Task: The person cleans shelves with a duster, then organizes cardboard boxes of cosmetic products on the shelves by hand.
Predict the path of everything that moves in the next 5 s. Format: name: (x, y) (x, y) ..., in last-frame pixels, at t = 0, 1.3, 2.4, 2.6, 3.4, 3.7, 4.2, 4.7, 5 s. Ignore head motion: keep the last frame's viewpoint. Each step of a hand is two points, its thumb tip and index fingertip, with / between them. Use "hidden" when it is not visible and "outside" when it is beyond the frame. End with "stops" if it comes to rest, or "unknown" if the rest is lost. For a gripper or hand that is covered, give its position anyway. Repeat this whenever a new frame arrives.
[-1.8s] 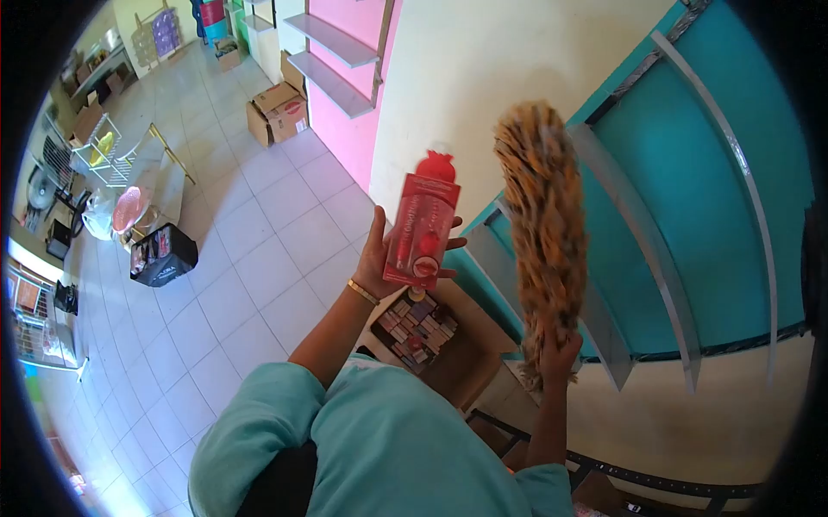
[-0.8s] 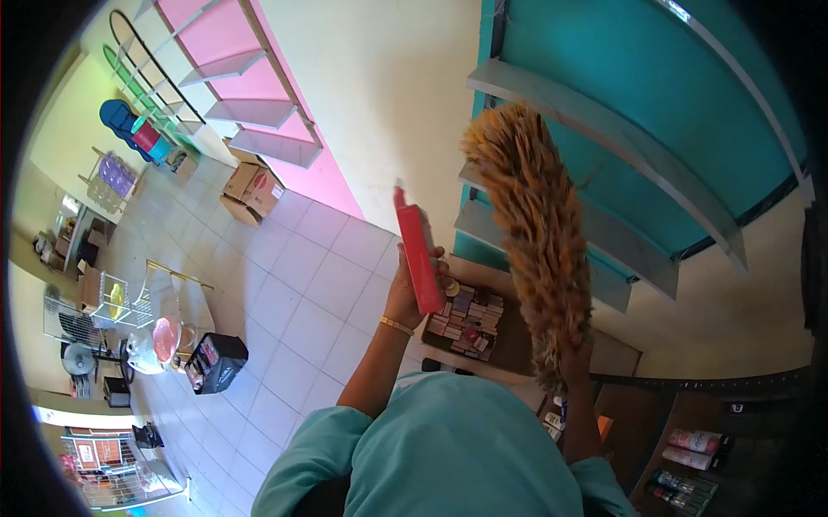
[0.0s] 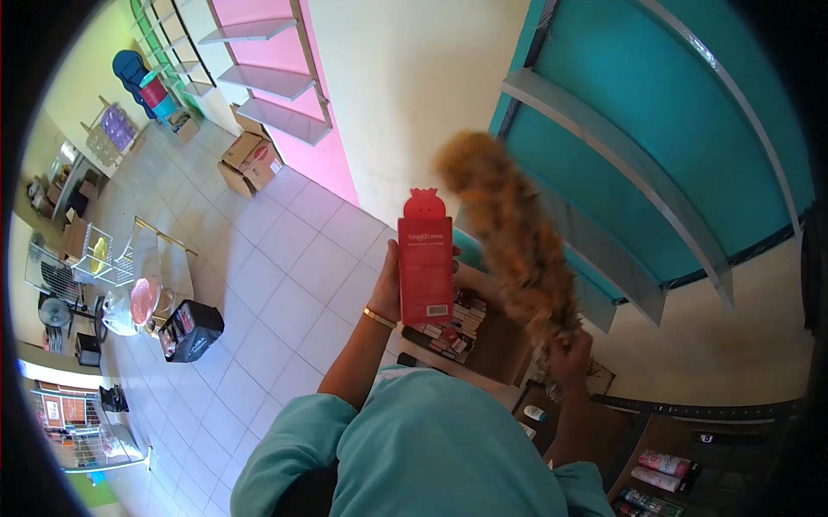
red cosmetic package: (426, 265) (398, 231) (715, 149) hidden hidden hidden hidden hidden hidden
brown feather duster: (516, 246) (526, 253) (569, 203) stops
left hand: (384, 239)/(442, 236) (364, 230)/(410, 205) (657, 183)/(654, 91) unknown
right hand: (549, 341)/(552, 337) (535, 318)/(537, 321) (714, 210)/(734, 152) unknown

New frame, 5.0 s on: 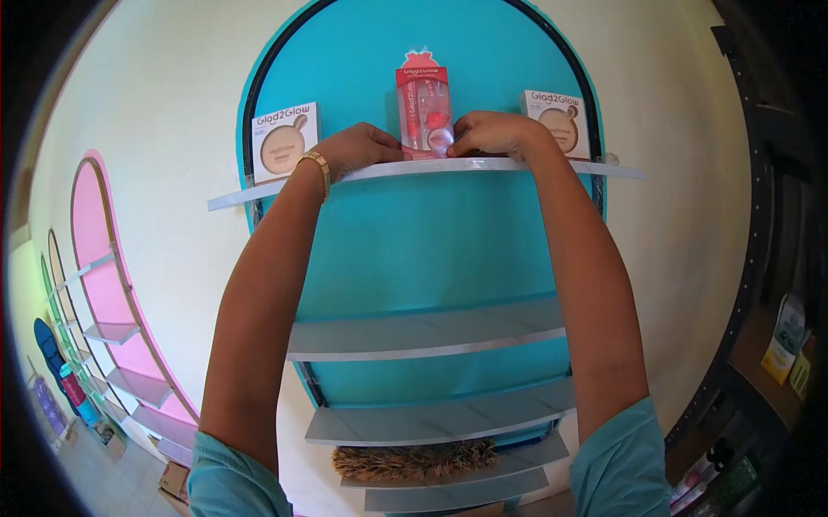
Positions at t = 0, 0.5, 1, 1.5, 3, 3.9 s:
left hand: (409, 158)/(402, 156) (410, 156)/(399, 156) (408, 159)/(393, 153) (408, 155)/(391, 152) outside outside
right hand: (449, 155)/(452, 151) (448, 158)/(453, 143) (447, 157)/(449, 146) (447, 156)/(451, 147) outside/(446, 515) outside

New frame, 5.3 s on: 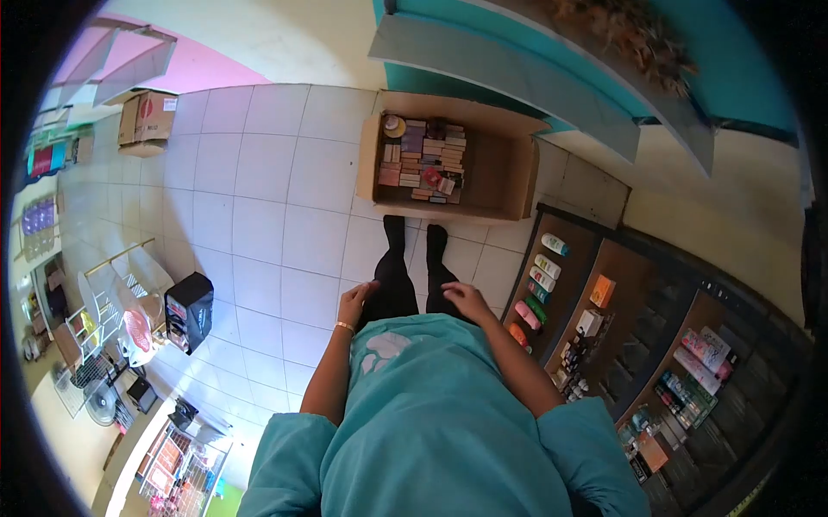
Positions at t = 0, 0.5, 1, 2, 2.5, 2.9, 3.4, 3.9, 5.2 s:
white square cosmetic box: hidden hidden hidden hidden hidden hidden (430, 143) (434, 193) (414, 202)
left hand: (364, 283)/(376, 285) (394, 303)/(384, 291) (382, 308)/(399, 307) (406, 299)/(390, 289) (436, 242)/(434, 232) (432, 226)/(432, 217) (429, 224)/(430, 214) (431, 222)/(413, 197) (393, 199)/(412, 197)
right hand: (445, 293)/(442, 287) (497, 308)/(495, 304) (498, 300)/(493, 298) (474, 285)/(474, 280) (450, 180)/(452, 169) (437, 145)/(432, 140) (436, 146)/(435, 141) (441, 191)/(445, 187) (442, 138)/(467, 128)

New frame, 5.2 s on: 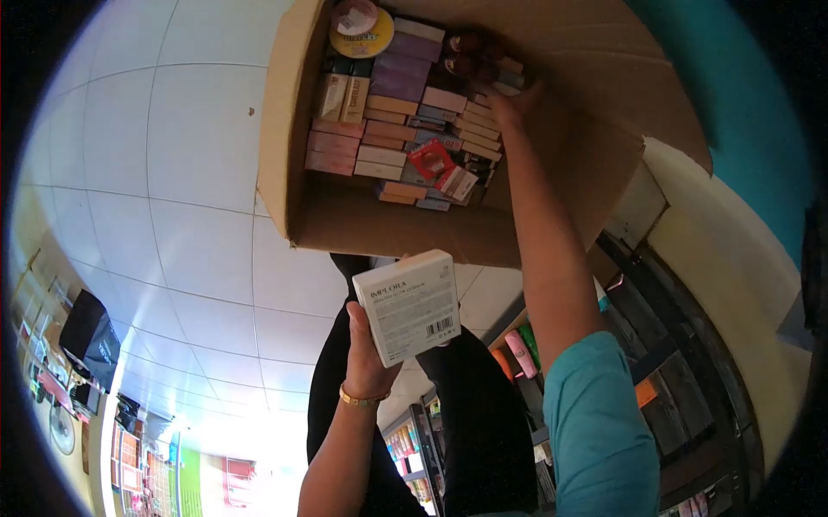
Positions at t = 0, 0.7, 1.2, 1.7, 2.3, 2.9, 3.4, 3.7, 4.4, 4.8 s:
white square cosmetic box: (408, 306) (419, 317) (404, 308) (403, 301) (386, 331) (419, 414) (432, 404) (443, 407) (452, 364) (441, 353)
white square cosmetic box: (492, 92) (499, 144) (493, 154) (482, 151) (495, 264) (460, 444) (470, 449) (487, 423) (459, 404) (453, 397)
left hand: (344, 305)/(399, 273) (406, 333)/(417, 305) (391, 313)/(402, 302) (401, 320)/(401, 303) (341, 321)/(373, 301) (442, 403)/(433, 350) (416, 427)/(456, 376) (452, 434)/(460, 373) (450, 415)/(431, 363) (431, 405)/(423, 356)
right hand: (478, 78)/(536, 73) (496, 174)/(521, 118) (496, 125)/(512, 143) (481, 157)/(500, 137) (515, 256)/(502, 236) (475, 457)/(453, 430) (481, 457)/(473, 422) (496, 431)/(482, 376) (459, 425)/(468, 356) (448, 412)/(462, 362)

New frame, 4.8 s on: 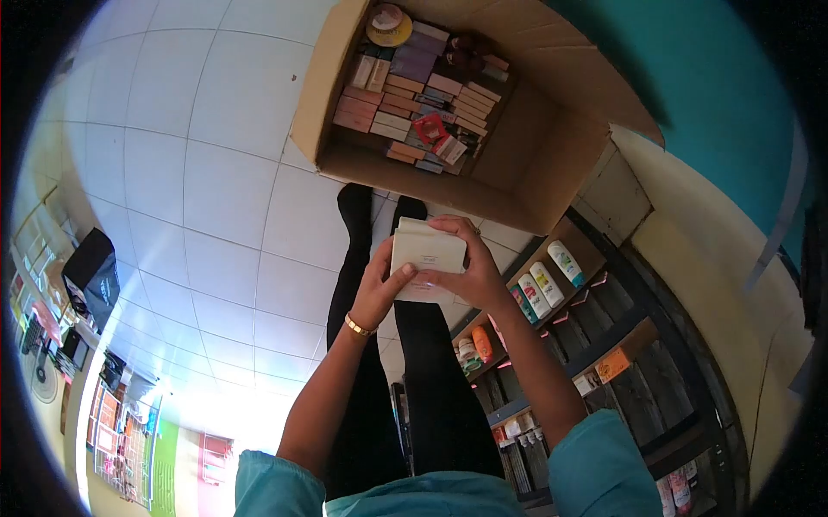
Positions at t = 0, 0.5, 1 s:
white square cosmetic box: (422, 225) (416, 206) (395, 213)
white square cosmetic box: (428, 265) (422, 251) (403, 253)
left hand: (411, 266)/(408, 238) (401, 251)/(400, 221) (384, 254)/(384, 228)
right hand: (423, 276)/(436, 229) (418, 261)/(432, 209) (399, 259)/(411, 215)

